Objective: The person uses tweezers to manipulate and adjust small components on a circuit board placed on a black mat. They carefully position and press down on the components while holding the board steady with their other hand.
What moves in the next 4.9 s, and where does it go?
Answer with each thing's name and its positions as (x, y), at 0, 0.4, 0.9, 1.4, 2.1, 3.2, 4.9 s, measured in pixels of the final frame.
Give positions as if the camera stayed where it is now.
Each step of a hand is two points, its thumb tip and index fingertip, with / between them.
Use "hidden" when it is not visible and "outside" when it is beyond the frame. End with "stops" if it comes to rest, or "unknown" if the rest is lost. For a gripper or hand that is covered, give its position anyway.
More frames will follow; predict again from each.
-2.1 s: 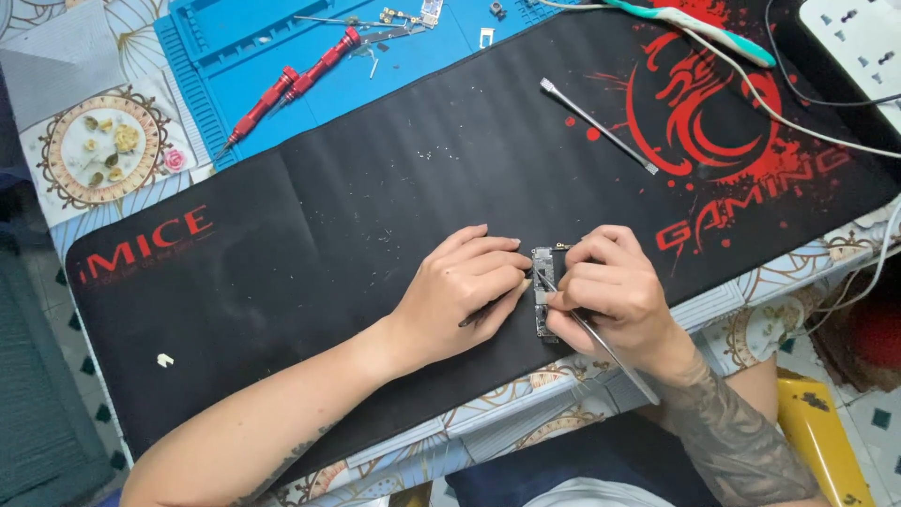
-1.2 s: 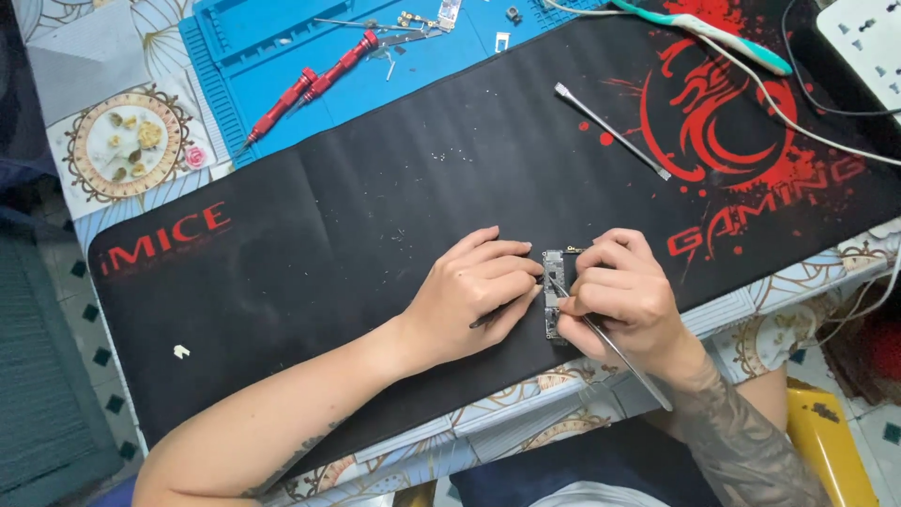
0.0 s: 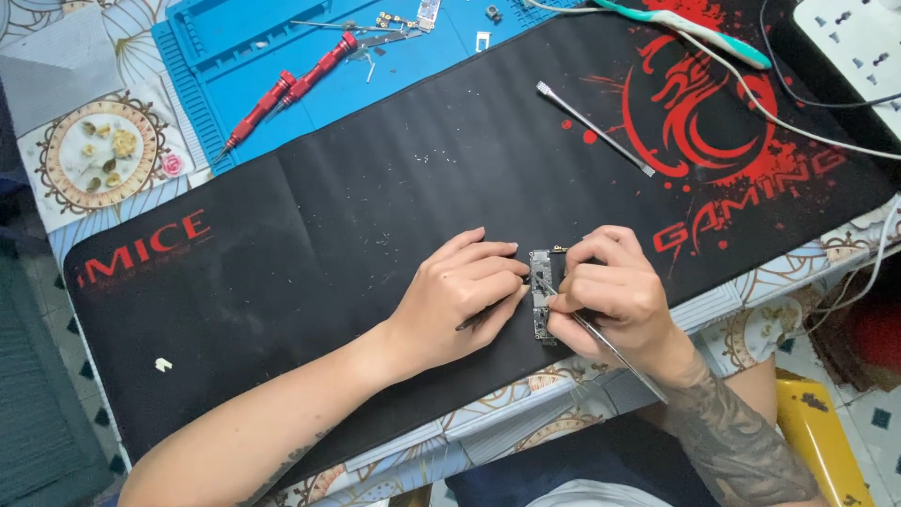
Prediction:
silver metal tweezers: (602, 341) (596, 339) (598, 334) (596, 336) (599, 334) (597, 337) (595, 321)

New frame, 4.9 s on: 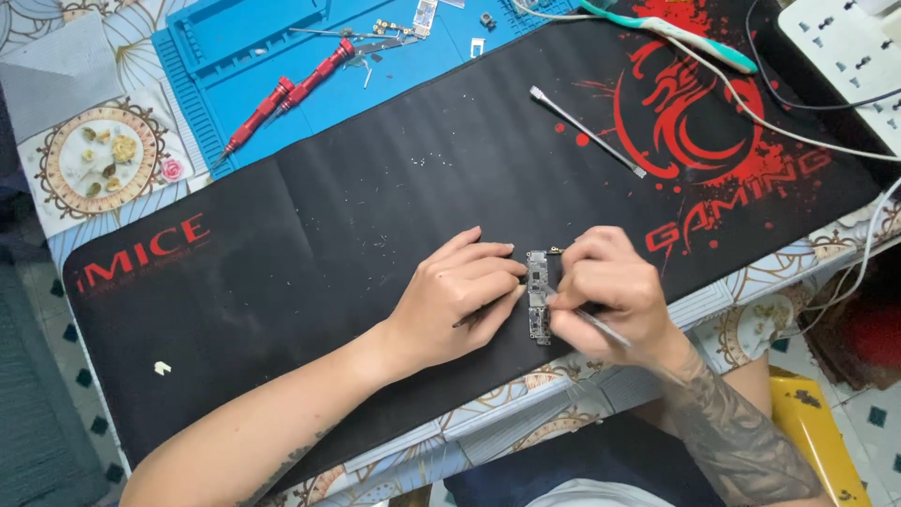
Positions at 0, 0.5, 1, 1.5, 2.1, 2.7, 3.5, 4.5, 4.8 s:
small phone circuit board: (538, 297) (530, 326) (537, 322) stops
silver metal tweezers: (590, 318) (616, 306) (610, 339) (611, 345) (611, 345) (606, 344) (604, 344) (614, 346) (623, 349)
thin black tweezers: (479, 311) (484, 309) (485, 332) (483, 339) (479, 323) (475, 313) (479, 319) (484, 334) (487, 338)
left hand: (518, 291)/(520, 293) (523, 295)/(523, 295) (525, 309)/(520, 316) (526, 313)/(518, 320) (521, 308)/(518, 315) (516, 303)/(514, 313) (521, 306)/(519, 315) (526, 318)/(524, 326) (527, 319)/(520, 329)
right hand: (552, 290)/(561, 312) (557, 270)/(564, 277) (551, 302)/(564, 324) (545, 304)/(568, 330) (545, 304)/(570, 330) (549, 303)/(569, 331) (542, 303)/(568, 329) (548, 304)/(572, 331) (555, 310)/(581, 339)

